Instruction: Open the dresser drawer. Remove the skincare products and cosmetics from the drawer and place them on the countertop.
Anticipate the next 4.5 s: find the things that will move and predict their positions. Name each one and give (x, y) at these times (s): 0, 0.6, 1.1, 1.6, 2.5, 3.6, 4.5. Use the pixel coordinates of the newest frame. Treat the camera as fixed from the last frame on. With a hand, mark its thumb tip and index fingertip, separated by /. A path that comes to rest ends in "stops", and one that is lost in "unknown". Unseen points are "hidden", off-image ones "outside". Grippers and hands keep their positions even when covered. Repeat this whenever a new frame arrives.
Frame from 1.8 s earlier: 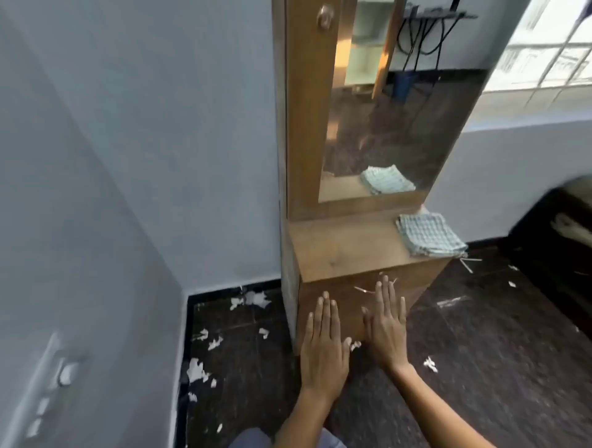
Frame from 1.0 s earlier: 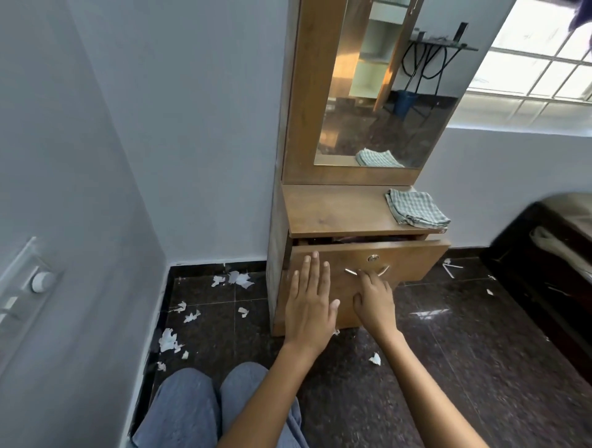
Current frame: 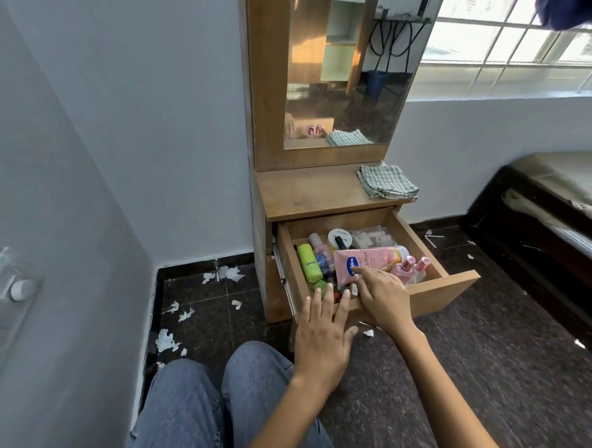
pink Vaseline tube: (368, 261) (368, 261) (380, 258) (369, 253) (306, 165) (291, 148) (291, 148)
left hand: (352, 327)/(342, 298) (358, 336)/(347, 303) (353, 297)/(340, 275) (334, 280)/(328, 265) (309, 185)/(296, 173) (290, 207)/(283, 186) (307, 262)/(307, 246)
right hand: (359, 276)/(355, 271) (362, 284)/(358, 282) (356, 281)/(354, 268) (354, 258)/(348, 258) (316, 175)/(317, 157) (299, 193)/(312, 168) (309, 280)/(304, 242)

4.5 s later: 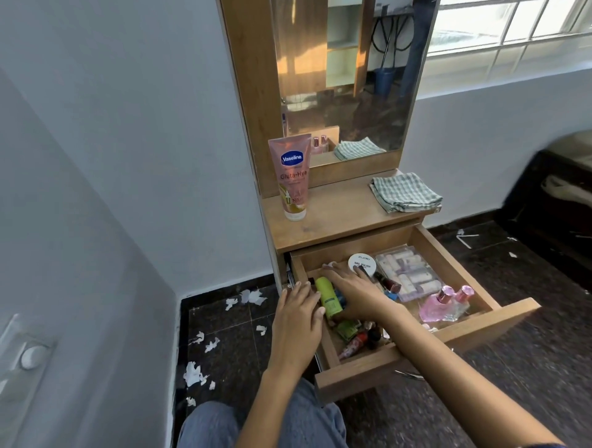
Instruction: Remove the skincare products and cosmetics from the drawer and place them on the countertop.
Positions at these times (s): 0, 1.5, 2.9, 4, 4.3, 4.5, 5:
lime green roll-on bottle: (328, 297) (291, 215) stops
small blue spray bottle: (344, 303) (344, 303) (314, 259) (284, 223) stops
left hand: (323, 300)/(321, 280) (303, 216)/(284, 205) (318, 266)/(310, 257) (311, 277)/(303, 258) (316, 288)/(306, 268) stops
right hand: (329, 314)/(319, 271) (341, 263)/(346, 248) (327, 269)/(335, 255) (331, 281)/(332, 275) (325, 294)/(318, 283) (317, 294)/(309, 280) (328, 287)/(328, 271)

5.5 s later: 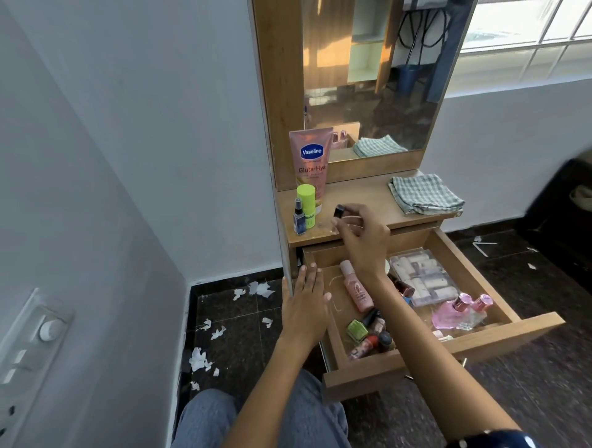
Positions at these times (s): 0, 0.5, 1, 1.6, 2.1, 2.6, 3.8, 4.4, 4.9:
small vial with square black cap: (338, 217) (320, 215) stops
pink bottle with white cap: (356, 286) (356, 286) (356, 286) (342, 287) (349, 273) (345, 205) (340, 193) stops
green nail polish bottle: (359, 328) (359, 328) (359, 328) (359, 328) (359, 328) (359, 328) (359, 328) (360, 330) (350, 268)
left hand: (329, 285)/(318, 263) (327, 287)/(317, 262) (329, 290)/(319, 264) (327, 290)/(319, 263) (328, 290)/(319, 264) (329, 287)/(317, 264) (336, 287)/(327, 264) (357, 320)/(352, 312) (363, 276)/(354, 267)
right hand: (334, 220)/(343, 207) (318, 227)/(326, 212) (358, 285)/(364, 280) (343, 286)/(353, 280) (351, 300)/(354, 269) (339, 227)/(353, 199) (380, 289)/(378, 278) (379, 286)/(376, 276) (390, 268)/(389, 257)

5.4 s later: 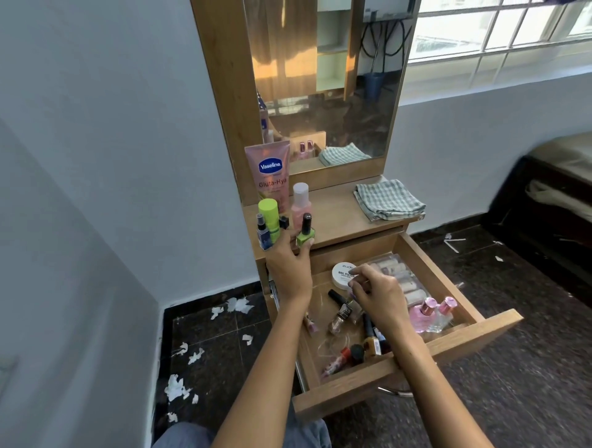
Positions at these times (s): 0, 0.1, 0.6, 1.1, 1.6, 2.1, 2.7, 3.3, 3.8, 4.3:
pink lip balm with yellow cap: (310, 324) (310, 324) (310, 324) (310, 324) hidden hidden (330, 291) (327, 221) (312, 219) (314, 213)
left hand: (313, 238)/(303, 229) (310, 238)/(302, 229) (306, 241)/(297, 235) (320, 301)/(321, 290) (306, 309)/(312, 300) (335, 309)/(328, 276) (351, 316)/(320, 264) (325, 294)/(316, 265) (325, 292)/(317, 268) (323, 293)/(322, 280)
right hand: (352, 283)/(350, 273) (351, 283)/(350, 273) (350, 285)/(349, 276) (350, 290)/(346, 281) (349, 295)/(347, 289) (344, 283)/(345, 283) (331, 302)/(333, 289) (325, 225)/(329, 207) (319, 233)/(317, 213) (365, 315)/(350, 303)

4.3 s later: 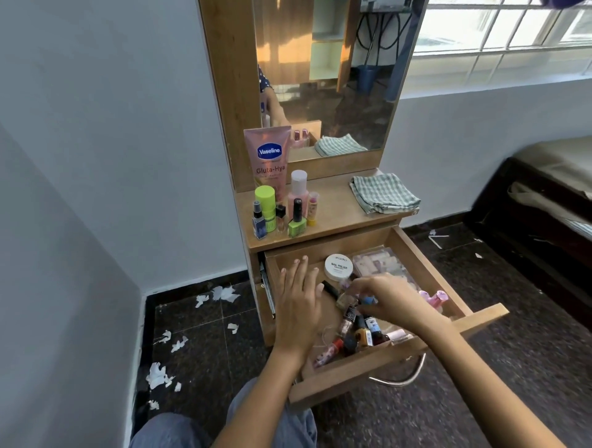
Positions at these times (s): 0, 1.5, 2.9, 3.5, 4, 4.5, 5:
glitter nail polish with black cap: (348, 322) (320, 216) (313, 215) stops
clear plastic box: (383, 267) (383, 267) (383, 267) (382, 273) (363, 280) (370, 256) (339, 203)
left hand: (318, 284)/(316, 270) (314, 283)/(303, 255) (322, 293)/(319, 273) (319, 294)/(319, 276) (320, 294)/(320, 273) (322, 292)/(321, 264) (322, 291)/(318, 262)
right hand: (358, 306)/(344, 294) (314, 223)/(321, 208) (344, 286)/(349, 278) (354, 272)/(393, 256) (341, 293)/(380, 261) (348, 267)/(391, 236) (315, 211)/(358, 182)

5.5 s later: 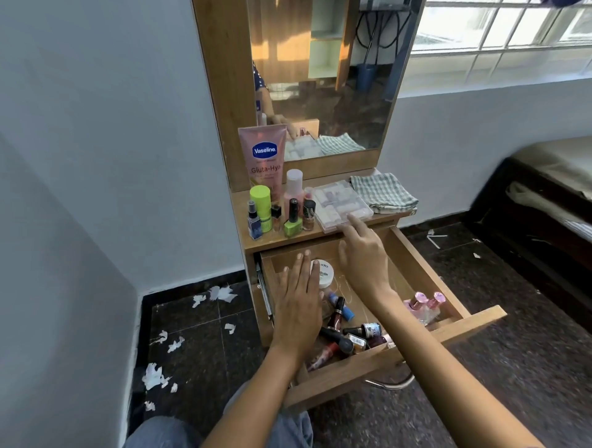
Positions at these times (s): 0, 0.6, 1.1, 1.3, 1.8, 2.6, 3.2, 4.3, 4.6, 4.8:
round white jar: (322, 273) (322, 273) (318, 270) (329, 268) (336, 196) (325, 187) stops
beige nail polish with tall black cap: (330, 299) (330, 299) (330, 299) (330, 299) (330, 299) (330, 299) (350, 305) (339, 211) stops
left hand: (318, 290)/(315, 259) (311, 289)/(308, 261) (311, 288)/(304, 256) (310, 287)/(304, 257) (318, 284)/(305, 257) (324, 293)/(317, 279) (351, 304)/(336, 300) (341, 212)/(337, 206) (341, 213)/(336, 193) (336, 212)/(332, 187)
right hand: (348, 244)/(342, 229) (325, 268)/(330, 265) (317, 269)/(327, 257) (315, 267)/(338, 259) (324, 205)/(341, 198) (351, 275)/(350, 271) (354, 270)/(351, 272) (347, 264)/(345, 262) stops

